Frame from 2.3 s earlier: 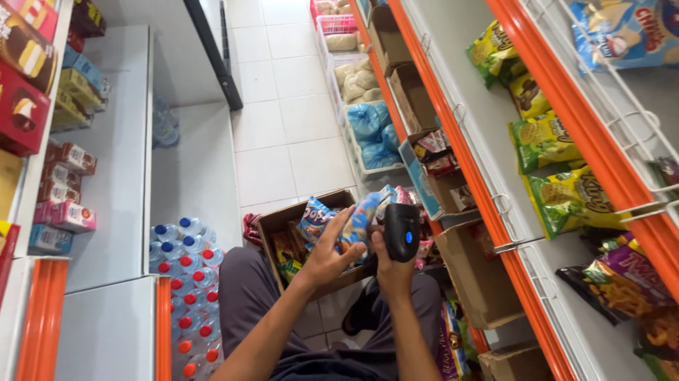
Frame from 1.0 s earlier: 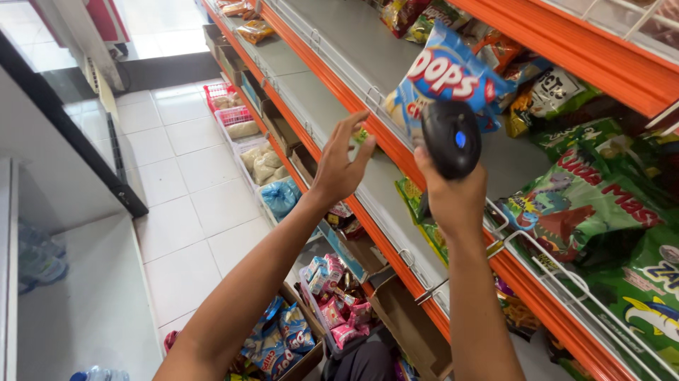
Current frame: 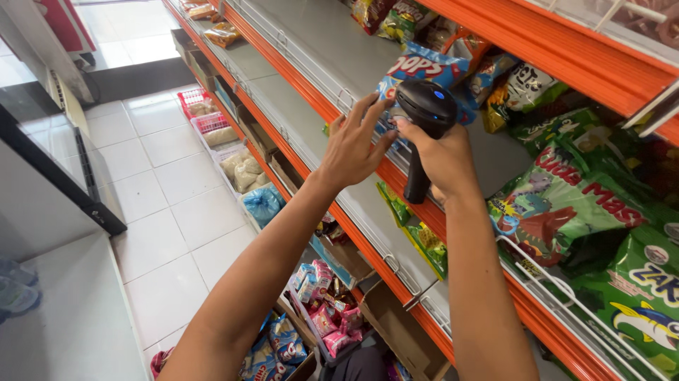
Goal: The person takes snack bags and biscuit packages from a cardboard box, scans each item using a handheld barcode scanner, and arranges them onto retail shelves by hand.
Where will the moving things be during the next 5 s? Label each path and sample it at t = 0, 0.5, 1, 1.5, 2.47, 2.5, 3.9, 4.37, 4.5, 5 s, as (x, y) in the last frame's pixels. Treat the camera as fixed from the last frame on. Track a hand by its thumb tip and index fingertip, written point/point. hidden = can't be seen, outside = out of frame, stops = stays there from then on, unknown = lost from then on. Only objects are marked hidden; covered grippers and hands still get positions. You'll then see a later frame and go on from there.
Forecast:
black handheld barcode scanner: (426, 110) (402, 116) (426, 118) (326, 302) (297, 358) (298, 357) (367, 374) outside outside (338, 344)
blue Oops chips bag: (285, 340) (285, 340) (285, 340) (285, 340) (273, 330) (271, 331) (309, 346) (283, 346) (281, 346) (301, 344)
left hand: (395, 134)/(391, 99) (388, 139)/(388, 108) (383, 159)/(383, 121) (285, 328)/(286, 308) (277, 352)/(242, 328) (273, 351)/(242, 328) outside outside outside outside
right hand: (402, 124)/(404, 110) (382, 132)/(385, 124) (397, 129)/(415, 110) (307, 322)/(306, 310) (288, 377)/(292, 372) (288, 377)/(292, 373) outside/(350, 375) outside outside (320, 375)/(323, 352)

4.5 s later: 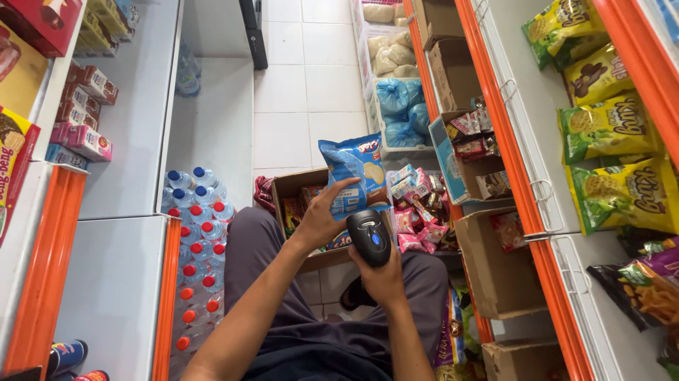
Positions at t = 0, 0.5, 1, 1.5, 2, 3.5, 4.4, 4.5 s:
black handheld barcode scanner: (369, 237) (419, 185) (450, 142) (549, 68) outside outside (369, 164) (365, 160)
blue Oops chips bag: (355, 174) (372, 182) (402, 118) (481, 61) outside outside stops
left hand: (363, 217)/(357, 177) (360, 204)/(367, 189) (392, 125)/(390, 111) (459, 20)/(468, 14) outside outside (346, 158)/(345, 148) (345, 165)/(345, 149)
right hand: (351, 249)/(359, 241) (392, 198)/(401, 186) (427, 141)/(433, 135) (518, 63)/(534, 52) outside outside (359, 166)/(357, 168) (354, 160)/(352, 162)

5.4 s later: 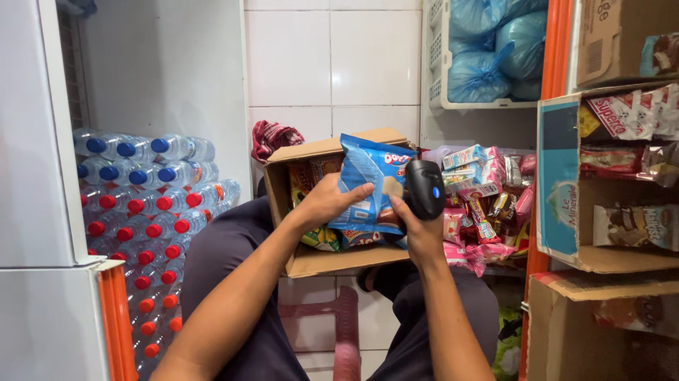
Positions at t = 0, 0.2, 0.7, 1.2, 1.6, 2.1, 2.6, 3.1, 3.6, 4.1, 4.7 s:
black handheld barcode scanner: (423, 189) (434, 181) (391, 207) (379, 208) (436, 188) (463, 168) (547, 91) outside hidden hidden hidden
blue Oops chips bag: (373, 184) (385, 176) (353, 150) (353, 150) (373, 182) (407, 145) (483, 30) hidden hidden hidden hidden
left hand: (373, 188)/(372, 176) (375, 211)/(371, 158) (364, 194)/(363, 150) (368, 192)/(363, 152) (369, 213)/(373, 187) (426, 201)/(387, 139) (424, 67)/(427, 35) outside unknown
right hand: (395, 200)/(398, 187) (404, 190)/(409, 177) (374, 220)/(377, 218) (360, 226)/(364, 228) (411, 197)/(415, 186) (427, 178)/(436, 161) (495, 111)/(521, 68) outside unknown

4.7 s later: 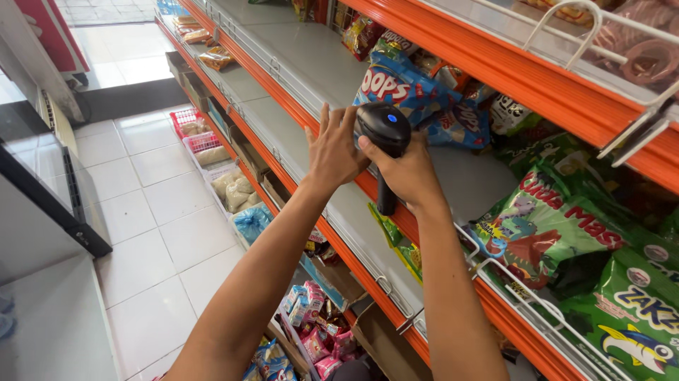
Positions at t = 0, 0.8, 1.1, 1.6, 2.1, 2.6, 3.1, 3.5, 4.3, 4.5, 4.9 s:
black handheld barcode scanner: (384, 130) (321, 309) (308, 372) outside outside outside outside outside outside stops
blue Oops chips bag: (398, 93) (316, 166) stops
left hand: (371, 150)/(356, 104) (298, 327)/(296, 305) outside outside outside outside outside outside outside outside outside
right hand: (363, 144)/(367, 134) (306, 330)/(305, 305) outside outside outside outside outside outside outside stops

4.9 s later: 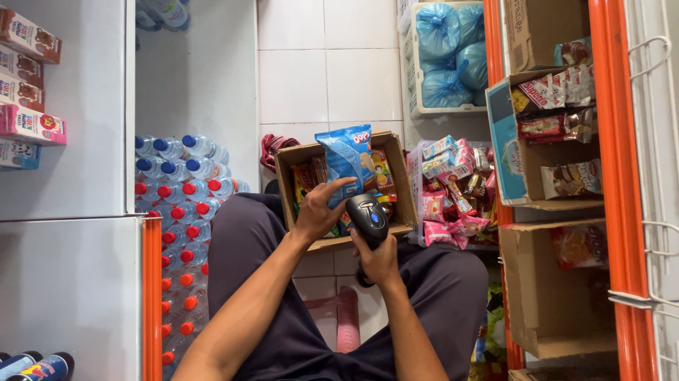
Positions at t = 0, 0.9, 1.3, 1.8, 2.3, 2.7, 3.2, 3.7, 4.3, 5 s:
black handheld barcode scanner: (367, 219) (429, 185) (465, 150) (612, 60) outside outside outside outside (398, 164) (360, 182)
blue Oops chips bag: (347, 163) (396, 164) (403, 128) (532, 16) outside outside outside outside hidden hidden
blue Oops chips bag: (359, 214) (359, 214) (359, 214) (359, 214) (359, 214) (359, 214) (359, 214) (359, 214) (359, 214) (329, 196)
left hand: (352, 201)/(353, 178) (394, 223)/(374, 173) (380, 146)/(380, 145) (483, 50)/outside outside outside outside outside (340, 175)/(331, 160) (320, 193)/(319, 174)
right hand: (353, 231)/(353, 230) (400, 188)/(414, 179) (434, 152)/(442, 144) (540, 56)/(565, 49) outside outside outside outside (383, 167)/(384, 168) (348, 186)/(350, 188)

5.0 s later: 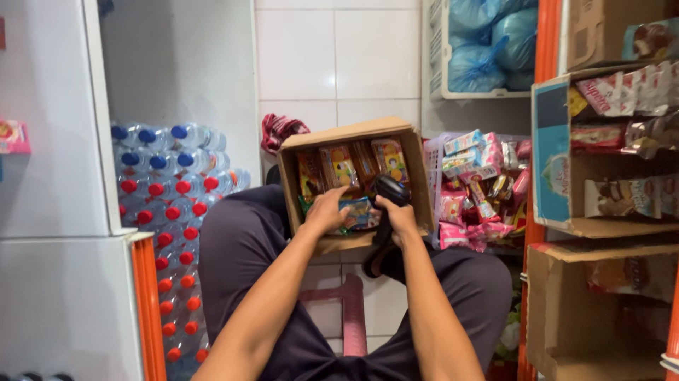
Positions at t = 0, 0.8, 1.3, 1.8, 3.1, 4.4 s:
black handheld barcode scanner: (390, 193) (434, 191) (446, 214) (452, 209) (426, 214) outside
blue Oops chips bag: (358, 213) (373, 185) (369, 213) (372, 218) (331, 169) outside
left hand: (348, 207)/(345, 186) (352, 226)/(339, 200) (362, 254)/(362, 206) (362, 268)/(372, 227) (347, 218)/(343, 183) outside
right hand: (378, 198)/(379, 198) (403, 202)/(414, 193) (401, 225)/(418, 211) (403, 230)/(426, 202) (388, 227)/(396, 218) outside

